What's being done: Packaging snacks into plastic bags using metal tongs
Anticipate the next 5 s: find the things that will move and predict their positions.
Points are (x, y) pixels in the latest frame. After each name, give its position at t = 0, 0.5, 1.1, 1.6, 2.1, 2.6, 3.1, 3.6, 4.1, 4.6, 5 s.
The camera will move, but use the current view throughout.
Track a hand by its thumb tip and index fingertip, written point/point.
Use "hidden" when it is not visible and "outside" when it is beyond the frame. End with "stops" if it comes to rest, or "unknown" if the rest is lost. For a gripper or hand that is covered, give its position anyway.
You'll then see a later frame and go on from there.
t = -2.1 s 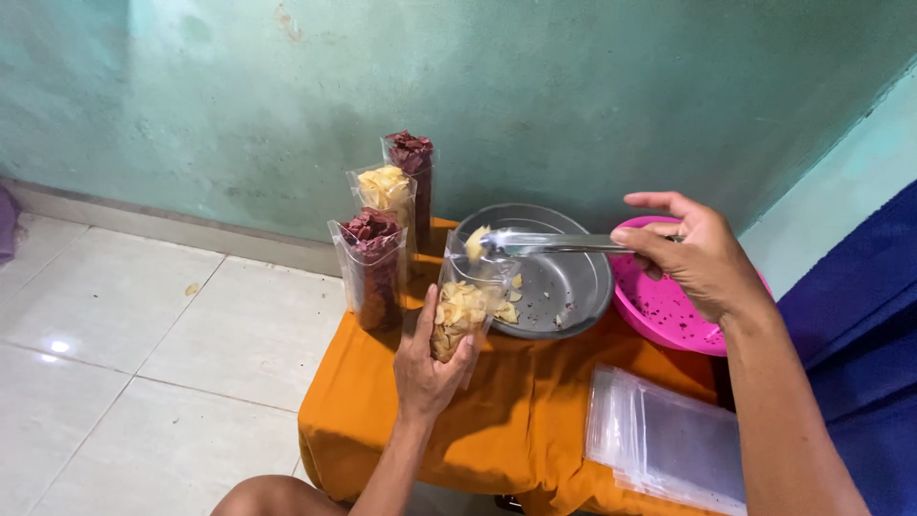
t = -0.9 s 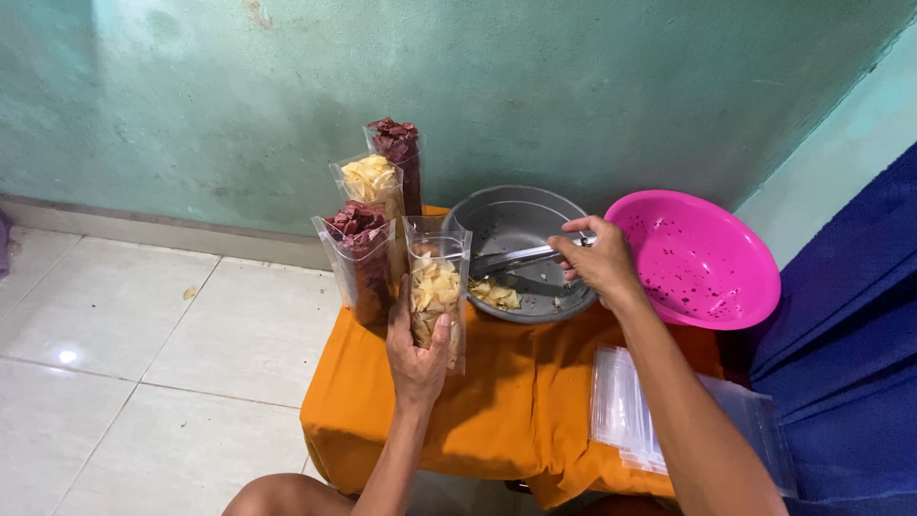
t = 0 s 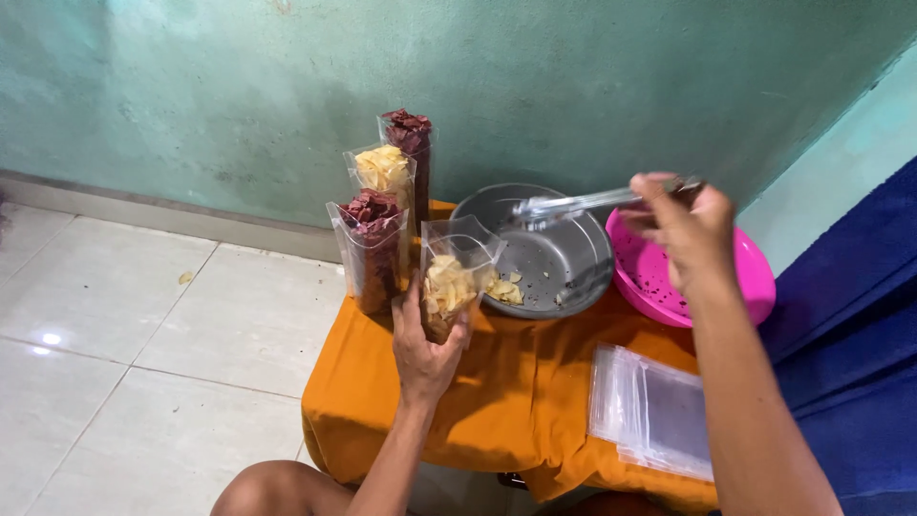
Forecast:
metal tongs: (605, 199) (552, 247) (611, 185) (575, 249) (540, 294) stops
clear bag partly filled with yellow chips: (450, 285) (449, 283) (457, 282) (458, 287) (453, 308) (445, 324) (444, 325) (512, 331) (503, 335) (507, 336) (505, 342)
left hand: (462, 322)/(419, 276) (458, 318)/(416, 273) (468, 326)/(424, 279) (475, 332)/(422, 284) (484, 358)/(446, 311) (467, 353)/(452, 310) (481, 369)/(410, 304) (508, 388)/(484, 333) (509, 390)/(484, 340) (512, 392)/(484, 346) (510, 369)/(483, 297)
right hand: (633, 176)/(650, 177) (564, 228)/(577, 237) (651, 157)/(659, 171) (585, 240)/(612, 235) (553, 306)/(570, 290) (466, 391)/(488, 347) (462, 410)/(488, 341) (496, 394)/(509, 349) (481, 397)/(508, 349) (485, 395)/(509, 356) (475, 401)/(493, 368)

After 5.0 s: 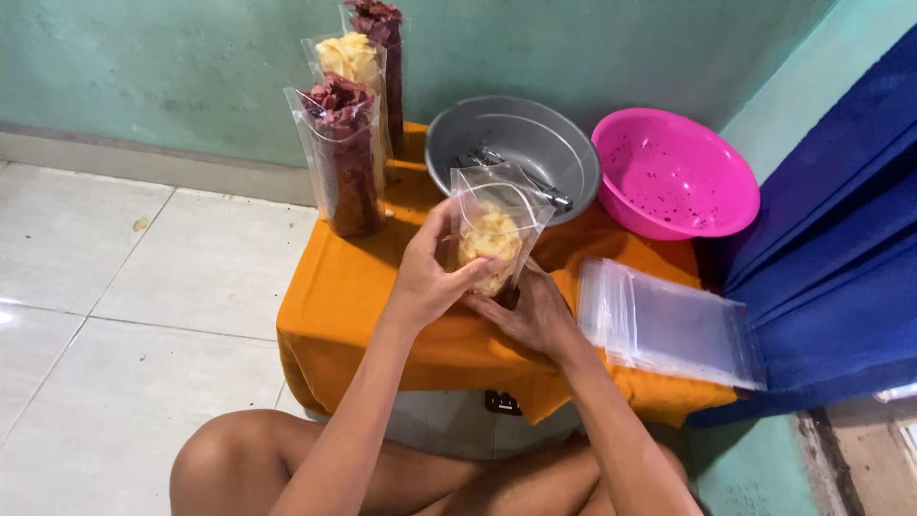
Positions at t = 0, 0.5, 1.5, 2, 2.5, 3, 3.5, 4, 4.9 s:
clear bag partly filled with yellow chips: (493, 235) (481, 228) (480, 227) (457, 223) (454, 210) (458, 203) (465, 218) (446, 213) (427, 203)
left hand: (499, 262)/(468, 191) (510, 269)/(474, 203) (509, 276)/(472, 245) (483, 252)/(446, 187) (478, 245)/(441, 192) (460, 247)/(417, 186) (476, 265)/(420, 214) (487, 258)/(413, 195) (463, 238)/(412, 187)
right hand: (463, 297)/(481, 265) (464, 301)/(490, 264) (497, 395)/(500, 291) (459, 294)/(479, 229) (474, 279)/(485, 240) (475, 276)/(479, 240) (475, 274)/(479, 247) stops

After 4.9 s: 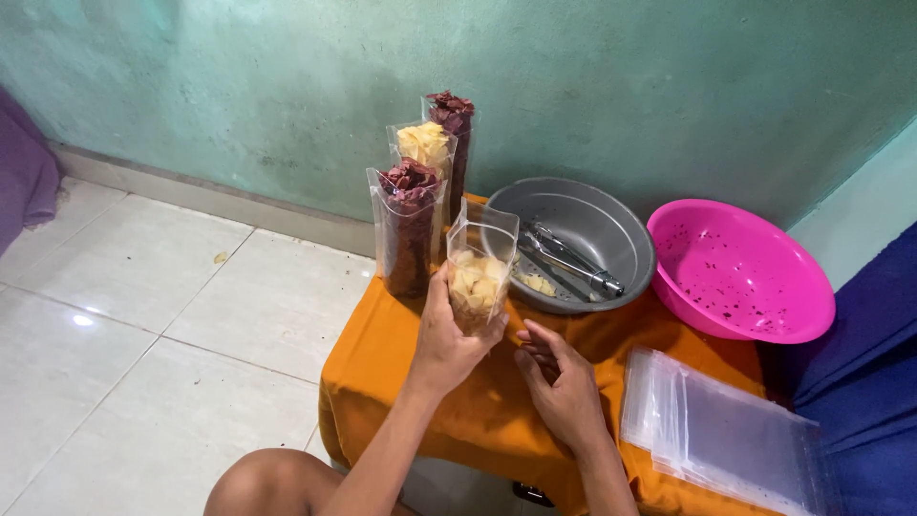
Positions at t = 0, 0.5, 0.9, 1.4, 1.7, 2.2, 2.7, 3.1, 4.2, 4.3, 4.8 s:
clear bag partly filled with yellow chips: (477, 277) (480, 284) (473, 285) (472, 284) (476, 285) (476, 290) (476, 294) (477, 295) (490, 309) (500, 311) (492, 325)
gray plastic bowl: (569, 245) (569, 245) (597, 220) (595, 232) (565, 253) stops
left hand: (507, 314)/(465, 260) (506, 336)/(461, 284) (501, 338)/(458, 290) (502, 335)/(458, 289) (504, 335)/(460, 297) (507, 334)/(451, 293) (507, 343)/(458, 300) (501, 343)/(465, 297) (524, 340)/(489, 274) (542, 352)/(479, 283) (527, 363)/(485, 308)
right hand: (520, 354)/(524, 323) (582, 280)/(584, 303) (598, 297)/(606, 301) (598, 303)/(607, 307) (583, 297)/(590, 314) (549, 354)/(537, 368) (545, 371)/(536, 366) (546, 371)/(538, 364) (546, 381)/(539, 347) (509, 403)/(539, 322) (517, 365)/(536, 306)

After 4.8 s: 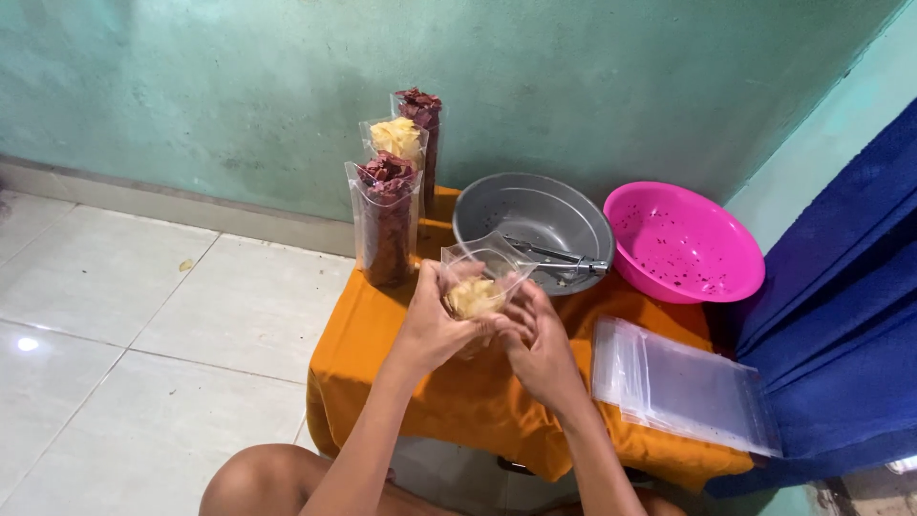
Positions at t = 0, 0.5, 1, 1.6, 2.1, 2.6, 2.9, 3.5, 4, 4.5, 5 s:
metal tongs: (552, 259) (552, 259) (552, 259) (552, 259) (552, 259) (552, 259) (552, 259) (686, 342) (688, 357) (667, 257) (599, 187)
clear bag partly filled with yellow chips: (477, 291) (479, 272) (461, 279) (480, 226) (499, 219) (500, 210) stops
gray plastic bowl: (533, 234) (533, 234) (537, 232) (654, 219) (671, 251) (653, 320) (562, 343) (594, 321) (595, 316) (584, 324) (584, 324)
left hand: (510, 323)/(468, 280) (488, 300)/(463, 251) (473, 302)/(446, 266) (479, 254)/(456, 213) (495, 259)/(483, 222) (480, 297)/(492, 291) (488, 336)/(485, 314) (520, 321)/(537, 300) (520, 310)/(524, 315) (476, 262)/(474, 271) (471, 225)/(471, 219)
right hand: (501, 329)/(514, 276) (513, 345)/(509, 304) (558, 259)/(582, 270) (680, 271)/(694, 275) (703, 308)/(714, 311) (735, 370)/(731, 377) (641, 382)/(680, 353) (692, 366)/(696, 332) (695, 366)/(687, 348) (686, 275)/(680, 258) (609, 200)/(609, 175)

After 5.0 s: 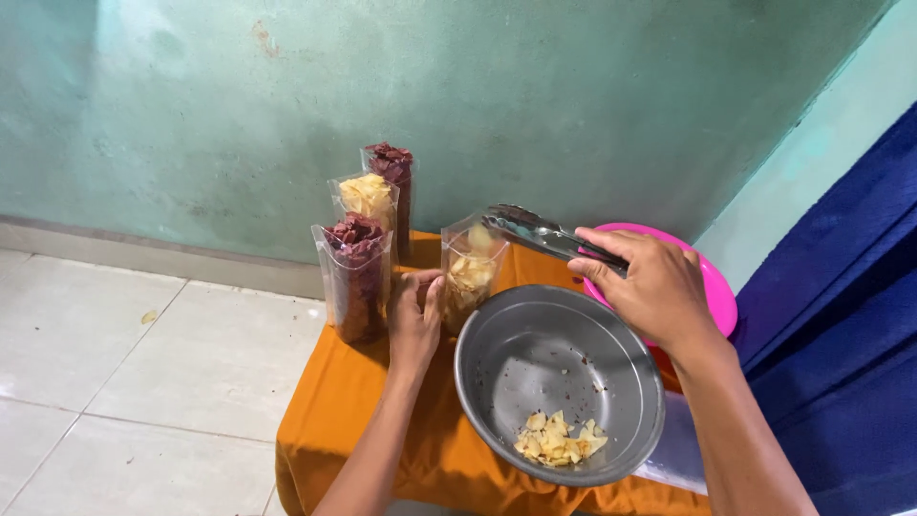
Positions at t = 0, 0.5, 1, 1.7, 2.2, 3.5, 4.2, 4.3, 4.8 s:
metal tongs: (566, 245) (607, 321) (626, 399) (612, 362) (550, 228) (640, 407) (618, 389) (617, 366) (552, 217)
gray plastic bowl: (559, 384) (559, 384) (557, 375) (551, 369) (551, 369) (563, 359) (548, 358) stops
left hand: (441, 280)/(441, 272) (432, 281)/(427, 258) (469, 354)/(477, 324) (447, 335)/(432, 318) (443, 273)/(422, 231) (480, 351)/(468, 367) (473, 349)/(468, 371) (460, 343)/(456, 378) (437, 266)/(425, 230)
right hand: (576, 261)/(576, 234) (624, 340)/(624, 315) (646, 416)/(658, 424) (633, 369)/(624, 362) (562, 242)/(568, 230) (646, 419)/(649, 421) (635, 394)/(622, 389) (637, 378)/(627, 368) (574, 240)/(573, 225)

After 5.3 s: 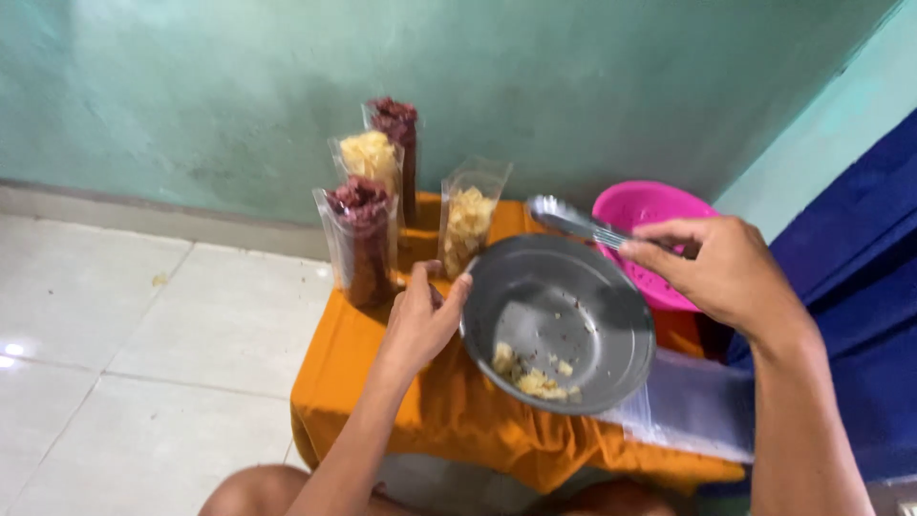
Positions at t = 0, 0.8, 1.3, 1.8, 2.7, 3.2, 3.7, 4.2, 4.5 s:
metal tongs: (605, 235) (593, 381) (601, 326) (550, 185) (600, 280) (583, 336) (657, 363) (563, 383) (536, 415)
gray plastic bowl: (556, 324) (576, 331) (559, 325) (559, 325) (559, 325) (579, 336) (555, 326) (565, 321) (555, 320)
left hand: (467, 277)/(443, 268) (488, 324)/(495, 295) (478, 313)/(443, 302) (441, 221)/(425, 195) (460, 261)/(440, 249) (485, 320)/(492, 314) (466, 333)/(475, 308) (481, 347)/(477, 309) (472, 361)/(463, 325)
right hand: (622, 250)/(633, 238) (614, 392)/(604, 377) (628, 339)/(622, 325) (563, 211)/(573, 191) (611, 296)/(620, 273) (590, 358)/(584, 335) (664, 391)/(649, 376) (573, 413)/(575, 394) (546, 448)/(546, 428)

